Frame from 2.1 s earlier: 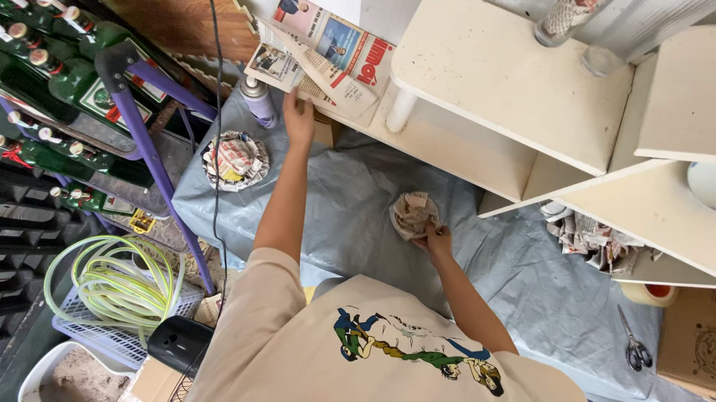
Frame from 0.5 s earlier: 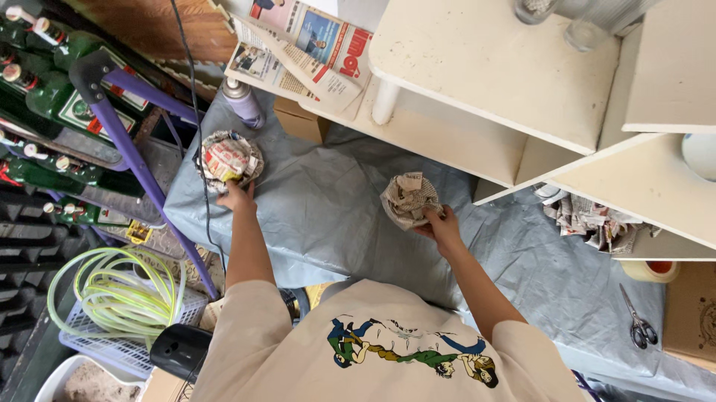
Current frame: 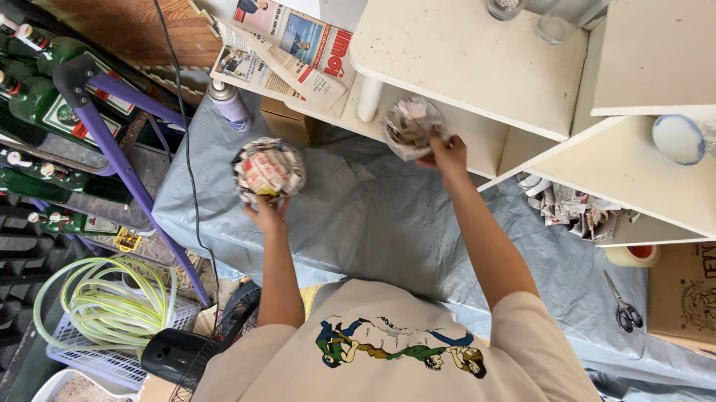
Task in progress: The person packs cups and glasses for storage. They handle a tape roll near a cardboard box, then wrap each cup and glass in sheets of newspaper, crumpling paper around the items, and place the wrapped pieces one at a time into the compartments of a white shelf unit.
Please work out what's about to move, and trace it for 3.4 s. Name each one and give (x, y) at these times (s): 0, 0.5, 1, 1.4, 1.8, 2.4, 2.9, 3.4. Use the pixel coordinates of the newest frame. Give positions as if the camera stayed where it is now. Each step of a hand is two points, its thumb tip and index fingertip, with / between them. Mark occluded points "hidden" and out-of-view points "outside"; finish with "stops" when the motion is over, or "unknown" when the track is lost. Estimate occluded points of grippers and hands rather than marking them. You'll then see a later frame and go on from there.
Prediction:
small newspaper-wrapped bowl: (413, 126) (401, 107) hidden hidden hidden hidden hidden hidden
large newspaper-wrapped dish: (268, 173) (398, 197) (405, 89) (423, 61) (467, 61) outside stops
left hand: (258, 184)/(239, 189) (359, 206)/(354, 196) (361, 103)/(355, 90) (390, 83)/(381, 73) (424, 73)/(428, 68) outside outside outside
right hand: (429, 128)/(434, 134) (447, 176)/(428, 175) (438, 85)/(442, 77) (455, 56)/(454, 58) (509, 62)/(503, 58) (464, 131)/(502, 115) (479, 108)/(514, 85) unknown

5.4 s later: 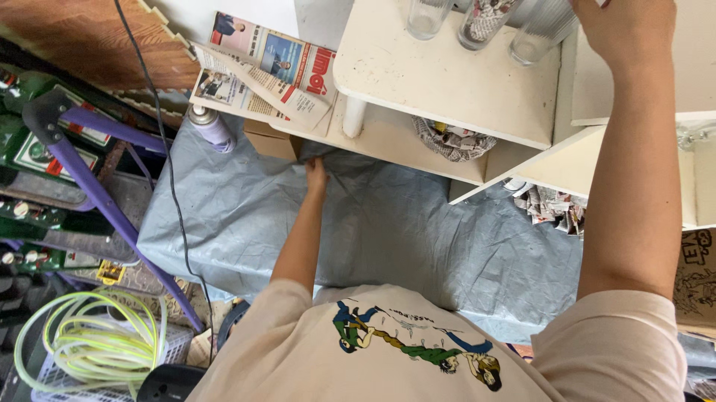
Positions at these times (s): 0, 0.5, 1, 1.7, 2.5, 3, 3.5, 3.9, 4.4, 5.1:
small white cup: hidden hidden hidden (406, 176) (489, 228) stops
blue-patterned white cup: hidden hidden hidden (399, 190) (470, 240) stops
striped ceramic mug: hidden hidden hidden hidden hidden hidden (420, 199) (486, 259) (527, 255) (531, 236)
newspaper-wrapped cup: hidden hidden hidden hidden hidden (343, 182) (361, 188) (382, 194) (383, 190) (384, 186)
left hand: (318, 140)/(320, 142) (322, 99)/(321, 104) (324, 114)/(318, 117) (336, 106)/(324, 104) (345, 128)/(324, 120) (352, 177)/(331, 159) (372, 186)/(359, 161) (395, 176)/(390, 148) (455, 155)/(459, 124) (389, 201)/(376, 158)
right hand: (586, 0)/outside (426, 222)/(418, 208) (371, 123)/(400, 106) (383, 189)/(409, 166) (433, 212)/(466, 207) (401, 120)/(441, 107) (397, 205)/(433, 189) (457, 265)/(503, 257) (497, 251)/(541, 249) (499, 250)/(534, 259)

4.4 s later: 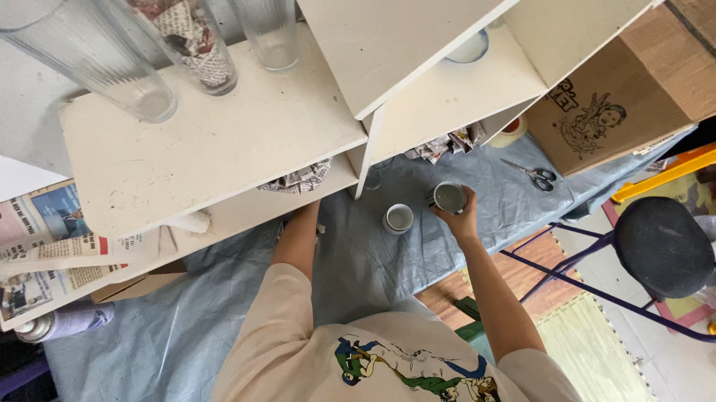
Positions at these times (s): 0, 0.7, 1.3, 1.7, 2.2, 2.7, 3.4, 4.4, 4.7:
large newspaper-wrapped dish: (298, 179) (298, 179) (304, 165) (311, 162) (306, 137) stops
small white cup: (399, 217) (399, 217) (399, 217) (400, 213) (401, 208) (402, 204) (381, 193) (367, 192) (367, 192)
blue-patterned white cup: (393, 229) (393, 229) hidden hidden hidden (403, 217) (387, 203) (378, 203) (378, 203)
striped ceramic mug: (450, 198) (441, 183) (441, 183) (441, 183) (441, 183) (432, 178) (406, 173) stops
newspaper-wrapped cup: (308, 228) (305, 227) (264, 221) (248, 188) (247, 181) (243, 159) stops
crumpled newspaper sheet: hidden hidden hidden hidden hidden hidden (437, 124) (449, 174) (457, 175)
left hand: (340, 157)/(323, 130) (319, 233)/(279, 210) (257, 221)/(258, 213) (230, 173)/(247, 184) (214, 171)/(227, 184) (388, 212)/(375, 211) (364, 189)/(355, 192) (452, 184)/(435, 176) (451, 190)/(437, 177)
right hand: (429, 206)/(459, 179) (430, 205)/(459, 191) (323, 151)/(325, 138) (328, 134)/(327, 124) (400, 203)/(394, 195) (429, 178)/(432, 164) (430, 124)/(430, 123) (479, 188)/(481, 160) (491, 169)/(483, 163)

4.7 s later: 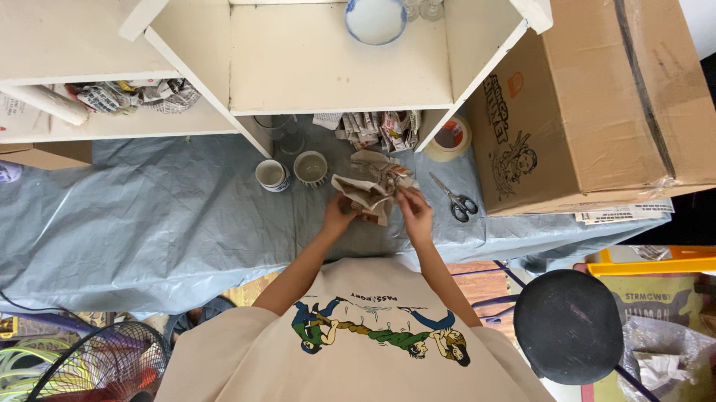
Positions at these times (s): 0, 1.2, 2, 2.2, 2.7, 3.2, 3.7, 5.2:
blue-rimmed white dish: (375, 18) (375, 18) (389, 175) (386, 208) (378, 202) hidden hidden hidden
crumpled newspaper sheet: (369, 188) (376, 216) (374, 212) (370, 190) (360, 204) (390, 195) (378, 194) (387, 192)
left hand: (360, 200)/(353, 183) (335, 207)/(330, 198) (351, 181)/(347, 177) (352, 178)/(352, 180) (341, 193)/(338, 186) (371, 214)/(371, 206) (367, 200)/(368, 186) (375, 219)/(378, 217)
right hand: (400, 195)/(398, 186) (409, 93)/(420, 70) (407, 179)/(410, 165) (397, 208)/(402, 199) (388, 194)/(393, 198) (409, 194)/(432, 194) (379, 231)/(377, 206) (390, 198)/(410, 171)

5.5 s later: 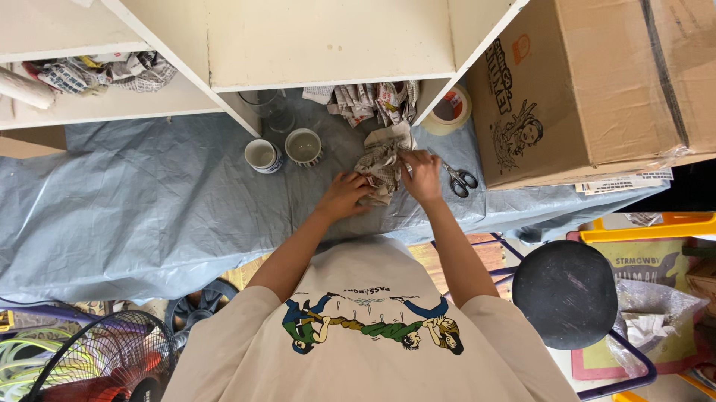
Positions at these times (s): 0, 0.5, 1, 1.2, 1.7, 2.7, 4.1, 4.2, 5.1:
crumpled newspaper sheet: (380, 171) (376, 176) (376, 169) (374, 168) (377, 166) (377, 164) (339, 86) (343, 71) (277, 28)
small newspaper piece: hidden hidden hidden hidden hidden hidden (348, 150) (352, 157) (338, 194)
left hand: (371, 205)/(375, 192) (359, 197)/(369, 192) (369, 197)/(372, 188) (359, 201)/(367, 184) (366, 193)/(369, 187) (374, 179)/(347, 144) (299, 124)/(312, 102) (334, 143)/(340, 121) (292, 105)/(268, 75)
right hand: (399, 162)/(401, 140) (371, 187)/(371, 169) (377, 199)/(368, 179) (381, 198)/(368, 178) (379, 194)/(369, 178) (371, 202)/(367, 178) (370, 118)/(367, 108) (377, 105)/(373, 99) (308, 27)/(307, 34)

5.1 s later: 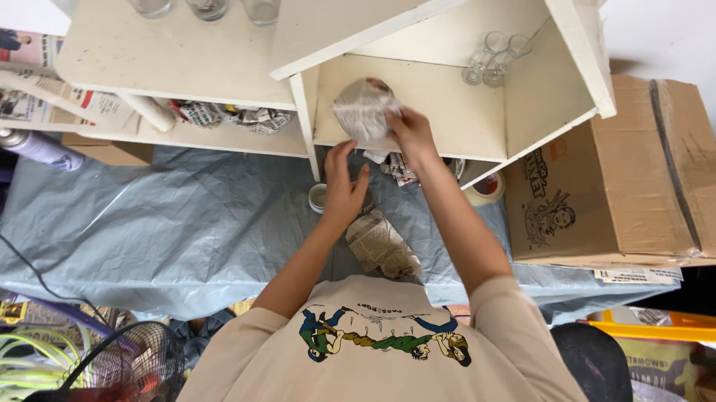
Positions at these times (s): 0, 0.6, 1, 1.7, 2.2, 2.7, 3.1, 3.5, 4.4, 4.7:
small white cup: (319, 197) (319, 197) (319, 197) (319, 197) (319, 197) (319, 197) (321, 191) (317, 188) (426, 246) (450, 239)
crumpled newspaper sheet: (366, 109) (348, 73) (351, 65) stops
small newspaper piece: (381, 245) (381, 245) (381, 245) (384, 238) (419, 220) (428, 223) (424, 222) (417, 228) (431, 224) (413, 232)
left hand: (365, 166)/(353, 142) (374, 117)/(360, 90) (375, 117)/(358, 89) (372, 234)/(368, 236) (399, 228)/(404, 225) (353, 212)/(345, 204) (335, 200)/(315, 174) (331, 196)/(308, 174) (421, 241)/(416, 213) (393, 240)/(381, 218)
right hand: (387, 112)/(384, 116) (361, 56)/(366, 38) (407, 77)/(413, 59) (400, 242)/(404, 238) (410, 248)/(437, 229) (412, 253)/(433, 229) (392, 245)/(394, 213) (373, 246)/(389, 209) (411, 251)/(431, 229) (431, 239)/(452, 229)

